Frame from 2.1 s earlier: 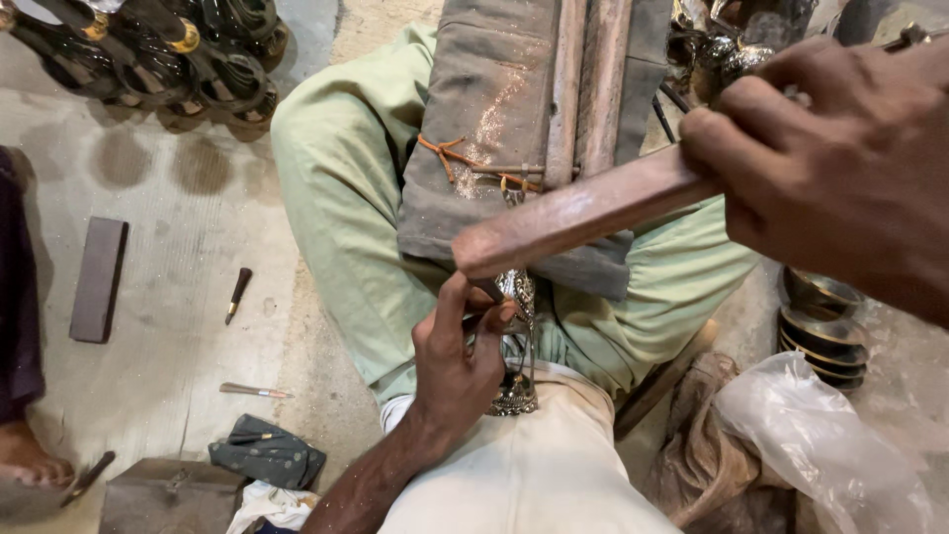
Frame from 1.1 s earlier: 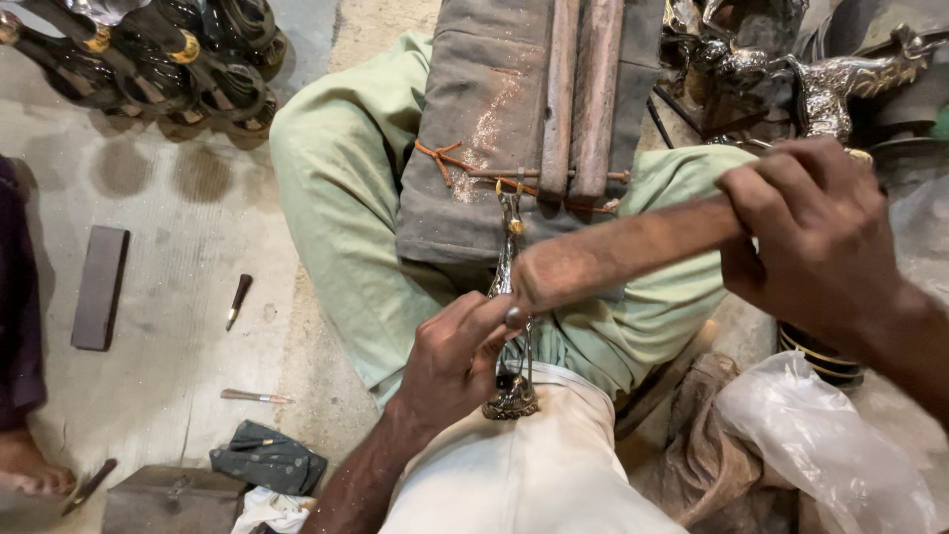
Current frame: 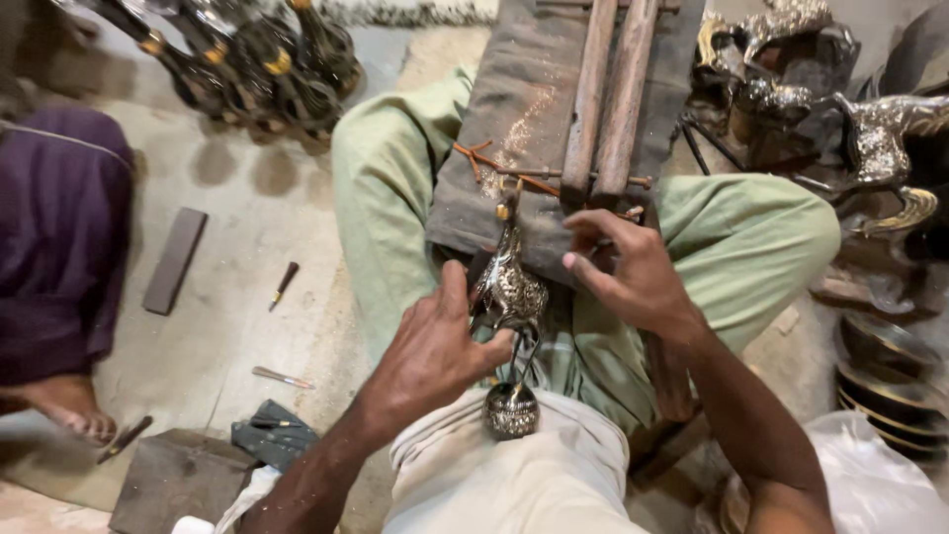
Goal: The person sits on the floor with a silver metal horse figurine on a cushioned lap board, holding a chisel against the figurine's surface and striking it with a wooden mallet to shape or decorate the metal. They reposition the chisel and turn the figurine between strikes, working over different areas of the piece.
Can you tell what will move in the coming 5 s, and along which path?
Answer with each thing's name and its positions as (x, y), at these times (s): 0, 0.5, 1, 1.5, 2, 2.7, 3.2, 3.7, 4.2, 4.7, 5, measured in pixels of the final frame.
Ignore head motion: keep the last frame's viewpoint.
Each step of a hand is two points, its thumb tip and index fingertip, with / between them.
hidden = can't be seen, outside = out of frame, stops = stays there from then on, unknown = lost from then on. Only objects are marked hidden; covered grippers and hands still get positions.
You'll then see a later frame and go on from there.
wooden mallet stick: (669, 371) (669, 371) (669, 371) (669, 371) (669, 371) (669, 371) (669, 371) (477, 397) (605, 350) (630, 304) (610, 259)
dark metal chisel: (476, 273) (427, 270) (439, 21) outside (457, 15) (430, 139) (349, 133) (363, 251) (370, 268) (382, 279) (405, 271)
silver horse figurine on a ball base: (512, 294) (489, 360) (429, 256) (386, 172) (370, 192) (361, 289) (411, 308) stops
left hand: (506, 333)/(462, 291) (462, 369)/(438, 234) (399, 166)/(447, 68) (513, 40)/(470, 16) (497, 83)/(474, 43) (459, 125)/(451, 111) (376, 112)/(367, 113) (375, 257)/(374, 238) (397, 282)/(373, 253) (410, 293)/(384, 262) (428, 289)/(397, 250)
right hand: (567, 260)/(571, 226) (533, 316)/(518, 262) (515, 289)/(537, 199) (418, 204)/(432, 139) (401, 216)/(415, 150) (384, 305)/(381, 262) (448, 318)/(468, 283) (467, 364)/(489, 371) (612, 416)/(604, 387) (637, 381)/(621, 344) (624, 345)/(606, 282)

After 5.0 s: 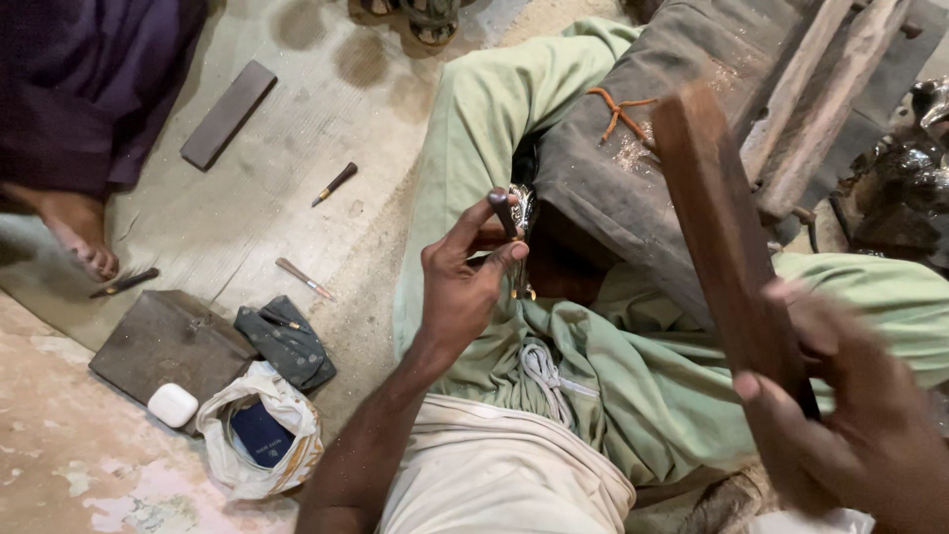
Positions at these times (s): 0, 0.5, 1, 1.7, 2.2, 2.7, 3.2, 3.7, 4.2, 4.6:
wooden mallet stick: (744, 289) (694, 235) (684, 218) (710, 214) (687, 269) (704, 248) (725, 249) (750, 250) (738, 253) (728, 293)
dark metal chisel: (506, 220) (526, 225) (531, 236) (534, 233) (530, 265) (533, 244) (538, 248) (545, 249) (551, 250) (542, 227)
left hand: (522, 247)/(507, 193) (508, 250)/(525, 190) (512, 253)/(529, 200) (516, 259)/(533, 207) (517, 264)/(529, 227) (508, 274)/(530, 217) (510, 278)/(535, 222) (525, 269)/(542, 222) (528, 271)/(548, 231) (546, 253)/(550, 209)
right hand: (741, 389)/(740, 313) (714, 295)/(731, 226) (727, 259)/(730, 203) (728, 279)/(740, 216) (709, 303)/(716, 245) (724, 301)/(735, 236) (739, 312)/(753, 267) (733, 324)/(767, 276) (720, 339)/(744, 282) (726, 350)/(773, 280)

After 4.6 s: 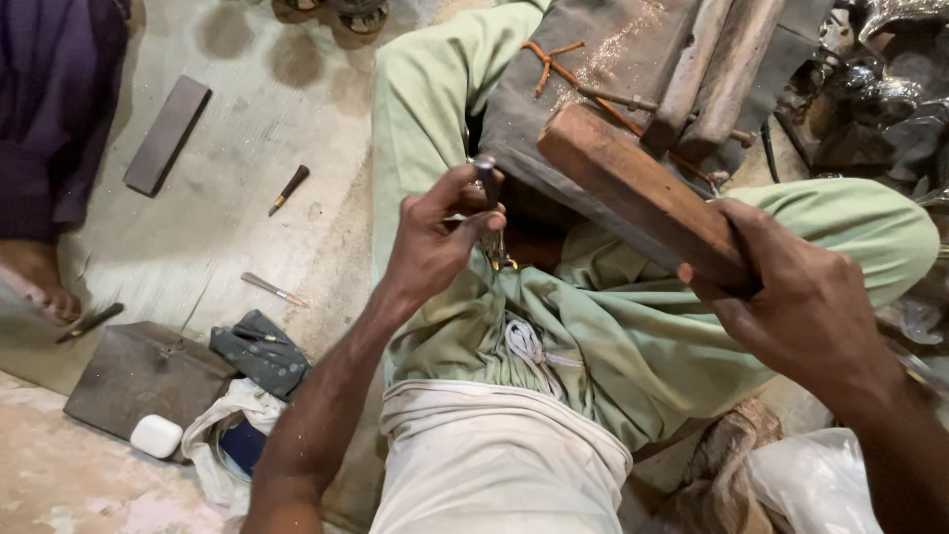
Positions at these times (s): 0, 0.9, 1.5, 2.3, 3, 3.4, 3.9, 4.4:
wooden mallet stick: (675, 220) (701, 238) (660, 238) (677, 204) (681, 202) (669, 222) (676, 227) (688, 236)
dark metal chisel: (489, 190) (518, 212) (507, 217) (505, 218) (513, 217) (512, 224) (517, 223) (476, 192)
left hand: (498, 217)/(493, 170) (475, 226)/(521, 192) (480, 224)/(518, 202) (478, 228)/(511, 202) (488, 227)/(515, 197) (493, 235)/(516, 197) (513, 235)/(524, 194) (494, 209)/(481, 183)
right hand: (690, 283)/(724, 203) (708, 285)/(724, 233) (723, 285)/(747, 237) (732, 247)/(741, 203) (722, 249)/(735, 194) (724, 258)/(743, 216) (721, 263)/(731, 219) (724, 282)/(742, 232)

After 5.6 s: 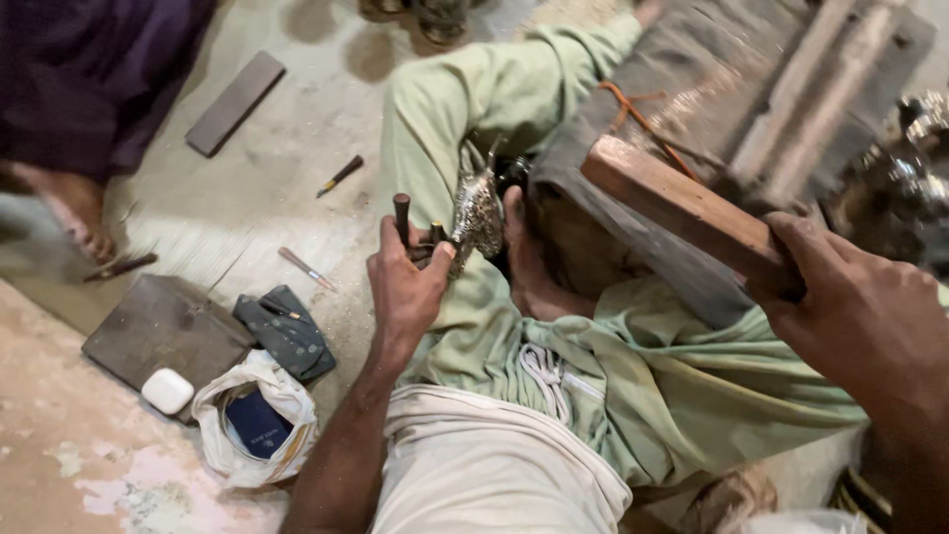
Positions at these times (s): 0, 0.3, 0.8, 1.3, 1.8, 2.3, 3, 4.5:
wooden mallet stick: (727, 230) (671, 184) (621, 166) (592, 151) (629, 156) (629, 152) (636, 147) (637, 183)
dark metal chisel: (402, 223) (380, 231) (418, 216) (443, 214) (445, 229) (441, 230) (438, 227) (408, 227)
left hand: (448, 237)/(419, 233) (441, 243)/(402, 233) (442, 227)/(412, 195) (448, 233)/(431, 190) (453, 235)/(438, 202) (450, 234)/(429, 198) (452, 235)/(427, 203) (436, 239)/(410, 212)
right hand: (754, 281)/(775, 226) (709, 223)/(717, 169) (661, 199)/(645, 124) (638, 151)/(629, 109) (634, 160)/(622, 124) (629, 153)/(609, 117) (633, 150)/(616, 107) (664, 206)/(644, 159)

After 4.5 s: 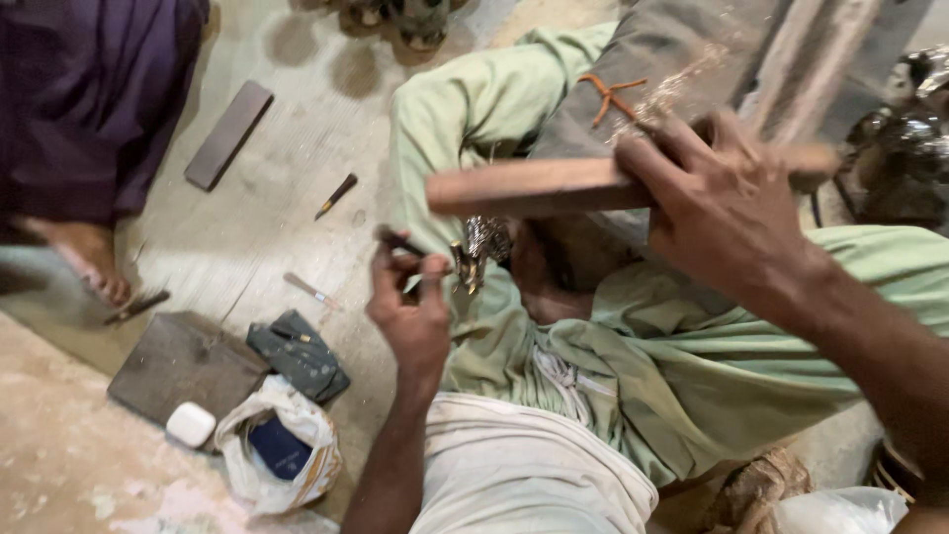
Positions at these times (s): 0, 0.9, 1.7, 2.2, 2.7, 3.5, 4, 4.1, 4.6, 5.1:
wooden mallet stick: (630, 181) (850, 141) (717, 430) (708, 365) (713, 392) (934, 208) (922, 94) outside outside (920, 113)
dark metal chisel: (403, 246) outside (675, 105) (716, 133) (636, 166) (701, 132) (679, 130) (678, 129) (685, 135) (686, 143)
silver horse figurine on a ball base: (483, 242) (502, 178) (626, 260) (620, 274) (613, 283) stops
left hand: (432, 255)/(404, 230) (450, 76)/(398, 17) (647, 189)/(653, 135) (664, 201)/(665, 150) (658, 207)/(683, 114) (660, 164)/(718, 92) (652, 167)/(686, 91) (648, 167)/(685, 91) (653, 170)/(695, 95) (631, 169)/(700, 100)
right hand: (660, 202)/(634, 156) (766, 236)/(810, 182) (665, 455)/(679, 412) (648, 389)/(692, 348) (652, 420)/(679, 374) (898, 262)/outside outside outside outside outside

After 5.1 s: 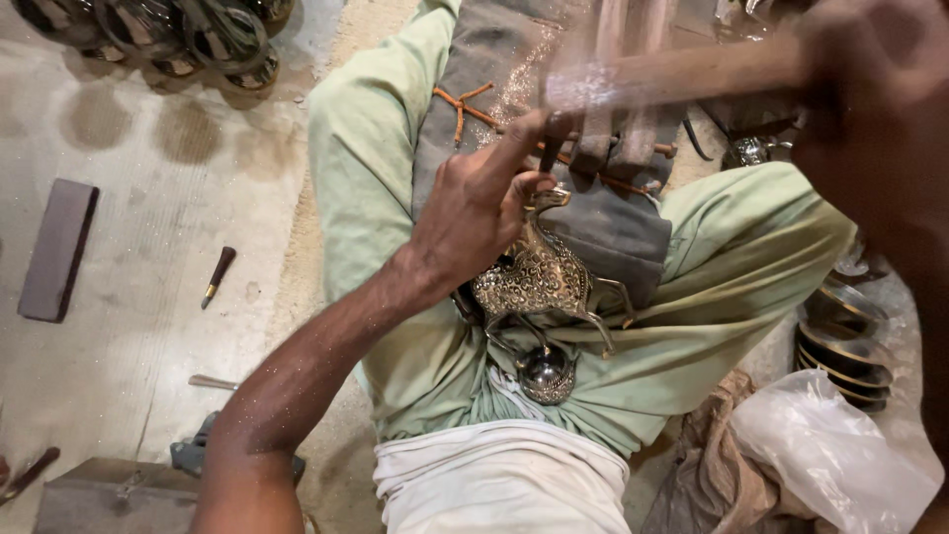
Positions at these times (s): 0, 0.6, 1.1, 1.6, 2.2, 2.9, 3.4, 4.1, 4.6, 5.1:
wooden mallet stick: (741, 67) (872, 41) (869, 43) (768, 112) (883, 48) (785, 189) (805, 217) (830, 195) (881, 173) (885, 157)
dark metal chisel: (553, 144) (561, 153) (566, 158) (564, 165) (567, 173) (573, 113) (618, 156) (620, 151) (618, 145) (616, 136)
left hand: (513, 177)/(551, 105) (531, 179)/(566, 121) (513, 180)/(567, 123) (507, 175)/(575, 129) (523, 180)/(584, 141) (561, 150)/(593, 79) (559, 171)/(629, 139) (572, 174)/(630, 126) (580, 172)/(634, 117) (577, 171)/(621, 113)
right hand: (824, 90)/(815, 37) (840, 97)/(833, 54) (816, 98)/(826, 74) (830, 106)/(842, 69) (821, 133)/(837, 112) (746, 249)/(813, 196) (754, 280)/(823, 243) (767, 263)/(833, 206) (772, 259)/(835, 216) (757, 240)/(822, 197)

